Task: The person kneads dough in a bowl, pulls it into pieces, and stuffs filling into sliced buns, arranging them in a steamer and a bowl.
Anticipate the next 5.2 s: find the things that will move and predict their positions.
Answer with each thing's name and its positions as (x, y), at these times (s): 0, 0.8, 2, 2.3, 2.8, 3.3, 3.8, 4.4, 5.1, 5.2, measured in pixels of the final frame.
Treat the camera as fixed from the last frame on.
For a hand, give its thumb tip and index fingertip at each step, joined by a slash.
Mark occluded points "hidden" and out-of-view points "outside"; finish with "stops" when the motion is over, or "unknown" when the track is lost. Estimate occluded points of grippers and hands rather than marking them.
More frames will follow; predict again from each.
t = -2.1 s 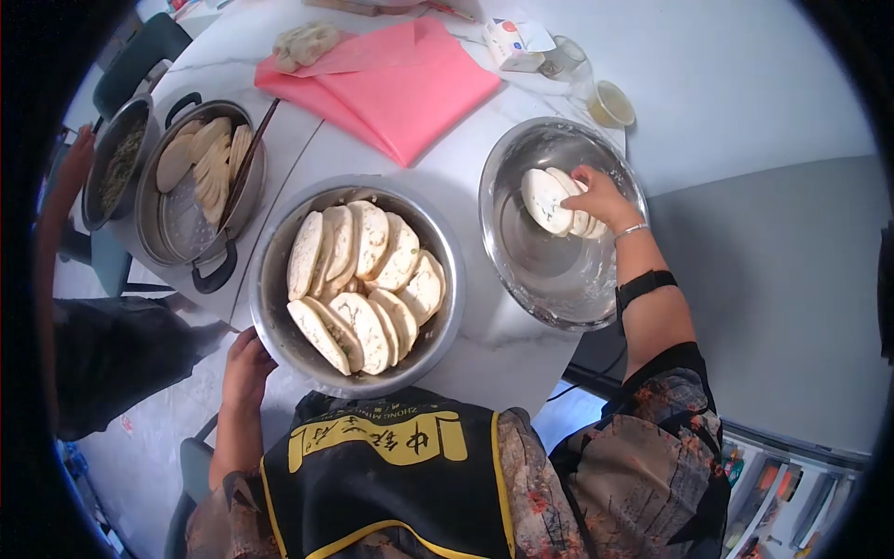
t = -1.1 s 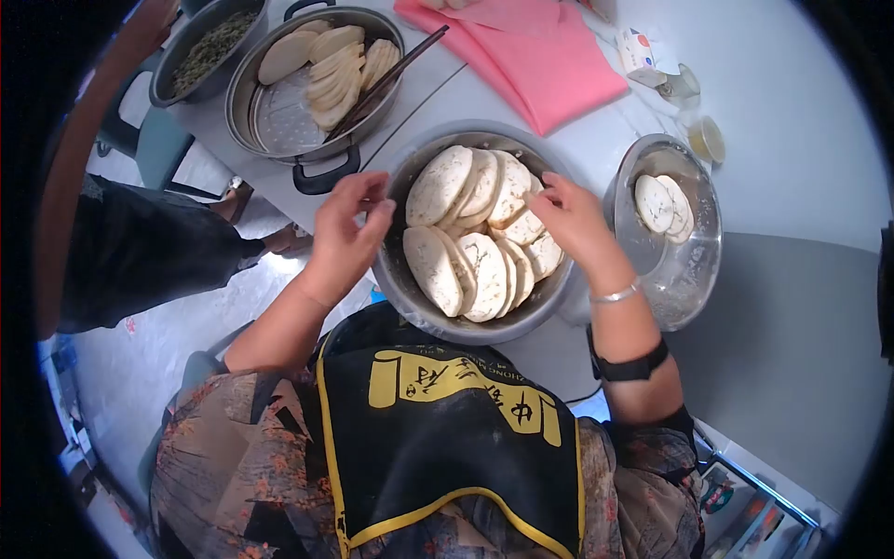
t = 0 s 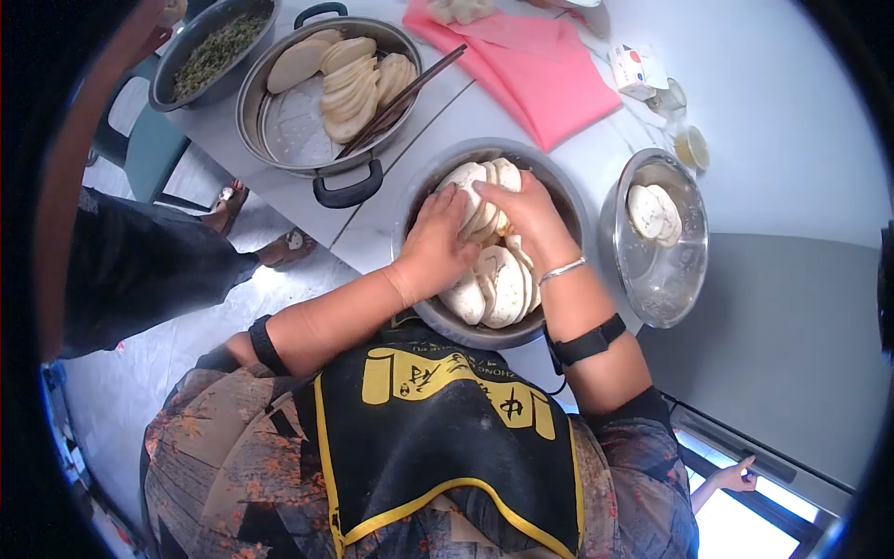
stack of stuffed white slices: (482, 196) (609, 176) (633, 210) stops
stack of stuffed white slices: (492, 285) (492, 285) (492, 285) (492, 285) (489, 286) (486, 288) (482, 291) (485, 304) (494, 294) (493, 295)
left hand: (470, 244)/(459, 191) (593, 254)/(610, 188) (625, 268)/(631, 243) (477, 216)/(473, 187) (438, 289)/(467, 244) (441, 290)/(467, 251) (443, 286)/(458, 259) (454, 299)/(481, 271) (468, 291)/(489, 265) (468, 295)/(490, 265)
right hand: (482, 187)/(488, 174) (622, 187)/(632, 158) (660, 209)/(665, 192) (635, 255)/(635, 236) (517, 292)/(533, 269) (507, 301)/(520, 272) (493, 313)/(505, 268) (506, 333)/(526, 280) (526, 328)/(540, 270) (526, 322)/(541, 268)

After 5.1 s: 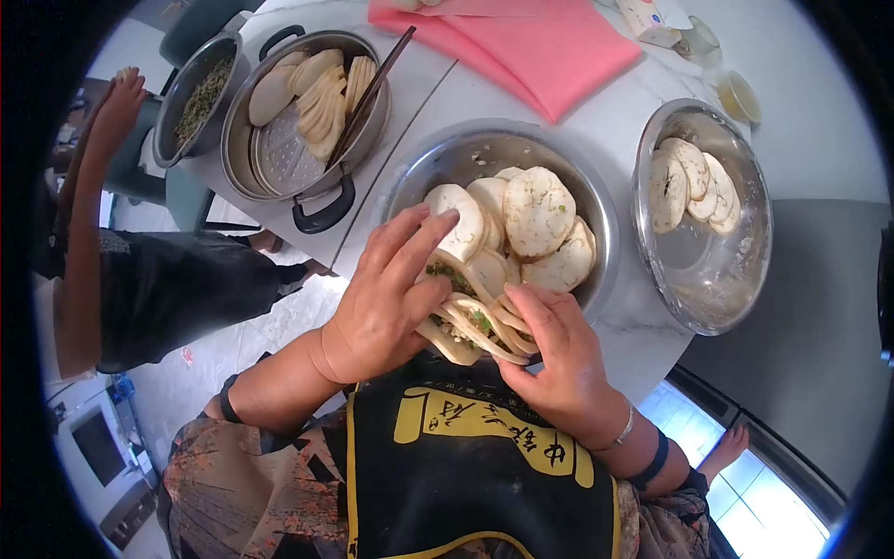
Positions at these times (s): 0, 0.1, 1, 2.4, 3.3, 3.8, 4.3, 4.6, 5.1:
stack of stuffed white slices: (472, 313) (473, 313) (718, 251) (697, 245) stops
stuffed speckled white slice: (538, 211) (538, 211) (538, 211) (538, 211) (568, 213) (719, 264) (704, 273) stops
stuffed oval white slice: (455, 218) (455, 218) (455, 218) (455, 218) (455, 218) hidden hidden hidden (443, 235)
left hand: (430, 315)/(443, 284) (434, 318)/(447, 283) (700, 258)/(707, 225) (470, 192)/(466, 164) (345, 265)/(345, 239) (726, 165)/(721, 150) (741, 169)/(743, 156) (676, 203)/(679, 167) (389, 296)/(396, 283)
right hand: (511, 354)/(515, 283) (511, 347)/(517, 280) (742, 272)/(739, 227) (608, 278)/(616, 239) (589, 226)/(592, 207) (732, 274)/(730, 255) (723, 278)/(719, 258) (725, 293)/(726, 281) (463, 247)/(492, 232)

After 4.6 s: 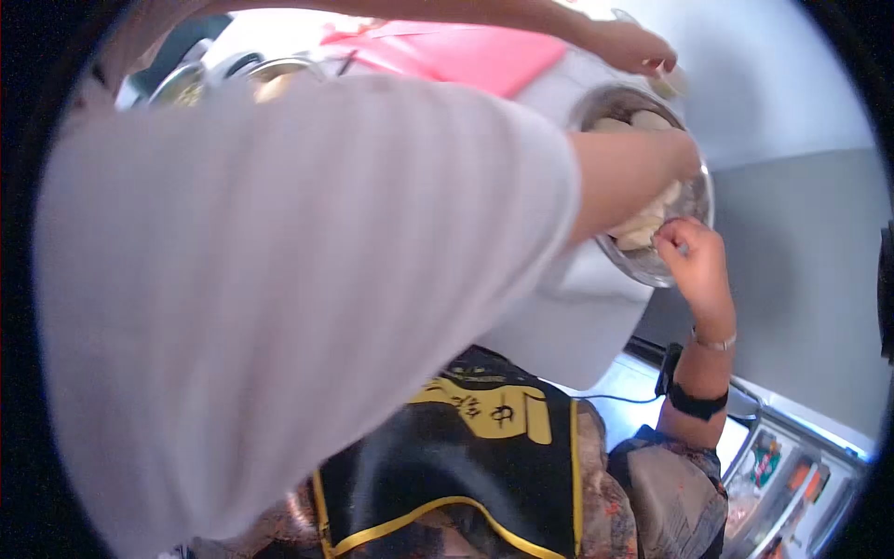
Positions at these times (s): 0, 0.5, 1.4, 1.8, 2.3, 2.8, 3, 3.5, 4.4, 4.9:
stuffed oval white slice: hidden (389, 227) (387, 228) (391, 226) (387, 218) (646, 157) (626, 156) (599, 153) stops
left hand: (572, 157)/(574, 129) (345, 284)/(350, 273) (347, 284)/(348, 278) (347, 284)/(344, 279) (348, 283)/(348, 276) (349, 277)/(350, 268) stops
right hand: (657, 243)/(657, 233) (405, 233)/(431, 219) (398, 221)/(413, 205) (396, 225)/(415, 200) (393, 223)/(403, 213) (654, 160)/(656, 154) (635, 151)/(641, 147) (610, 158)/(615, 155) (493, 239)/(508, 215) (492, 233)/(504, 209)

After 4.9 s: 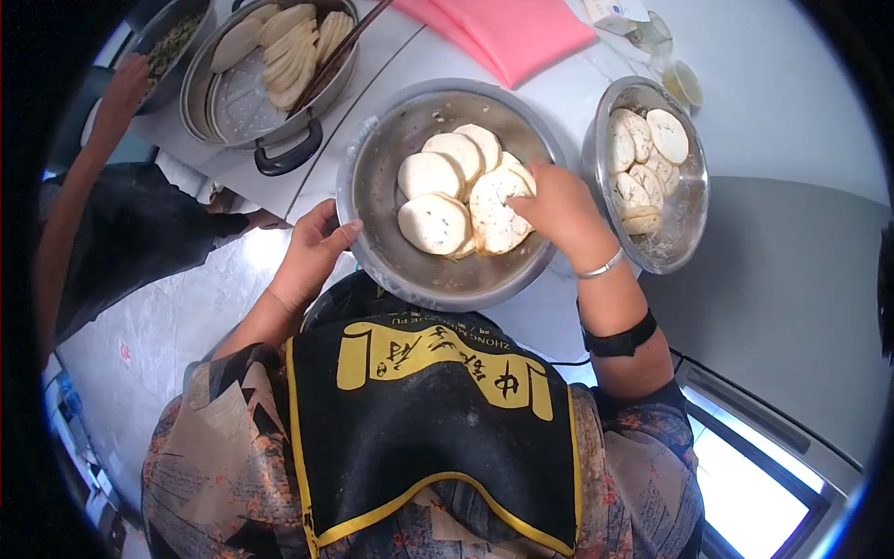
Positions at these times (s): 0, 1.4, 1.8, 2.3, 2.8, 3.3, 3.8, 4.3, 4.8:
stuffed round white slice: (433, 224) (668, 140) (646, 131) (650, 129) (650, 129) (650, 129) hidden hidden hidden
large stuffed speckled slice: (500, 210) (501, 211) (501, 211) (499, 210) (493, 225) (539, 203) (654, 138) stops
right hand: (517, 201)/(530, 179) (678, 145)/(685, 138) (661, 139)/(666, 134) (509, 202)/(519, 178) (503, 223)/(511, 198) (562, 204)/(556, 176) (667, 137)/(667, 125) (497, 147)/(505, 128) (479, 141)/(496, 127)

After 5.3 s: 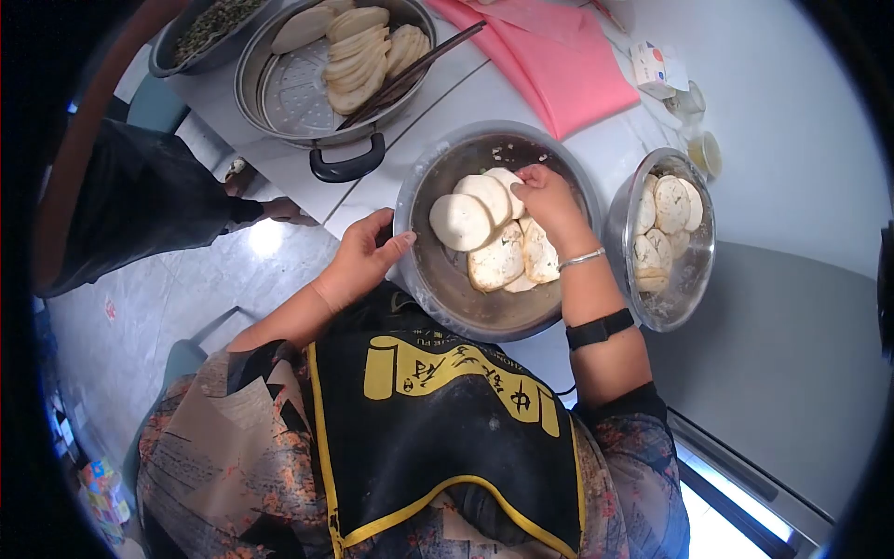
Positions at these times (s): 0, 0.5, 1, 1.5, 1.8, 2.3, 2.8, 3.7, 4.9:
bunch of small round stuffed slices: (478, 207) (461, 226) (465, 223) (469, 226) (467, 227) (475, 223) (468, 217) (691, 258) (691, 261)
left hand: (412, 238)/(409, 231) (414, 238)/(411, 226) (447, 256)/(445, 231) (448, 250)/(452, 235) (448, 253)/(452, 240) (455, 225)/(463, 214) (452, 218)/(471, 185) (408, 232)/(397, 194) (420, 236)/(404, 198)
right hand: (512, 185)/(513, 179) (489, 197)/(481, 191) (483, 195)/(476, 188) (482, 198)/(474, 190) (484, 198)/(473, 189) (480, 212)/(471, 189) (469, 232)/(485, 184) (686, 257)/(706, 246) (553, 224)/(554, 210)

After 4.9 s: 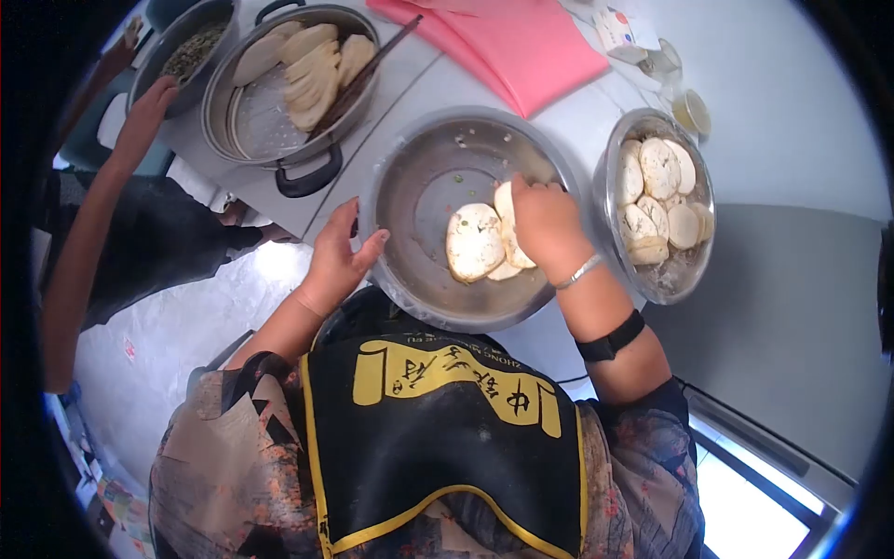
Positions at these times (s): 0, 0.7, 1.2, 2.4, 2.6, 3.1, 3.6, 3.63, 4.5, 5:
stuffed oval white slice: (518, 235) (529, 230) (527, 231) (467, 222) (461, 220) (454, 220) (452, 235) (452, 236) (462, 241) (462, 240)
left hand: (384, 236)/(366, 201) (439, 231)/(444, 183) (526, 221)/(521, 192) (472, 213)/(483, 203) (461, 210)/(477, 199) (453, 219)/(465, 198) (446, 219)/(461, 198) (446, 220)/(461, 199) (466, 230)/(485, 208) (454, 235)/(474, 203)
right hand: (525, 204)/(525, 190) (551, 216)/(560, 191) (566, 250)/(580, 227) (566, 241)/(577, 221) (563, 239)/(575, 218) (511, 227)/(511, 209) (495, 227)/(496, 201) (497, 225)/(498, 198) (527, 208)/(519, 196) (520, 252)/(520, 239)

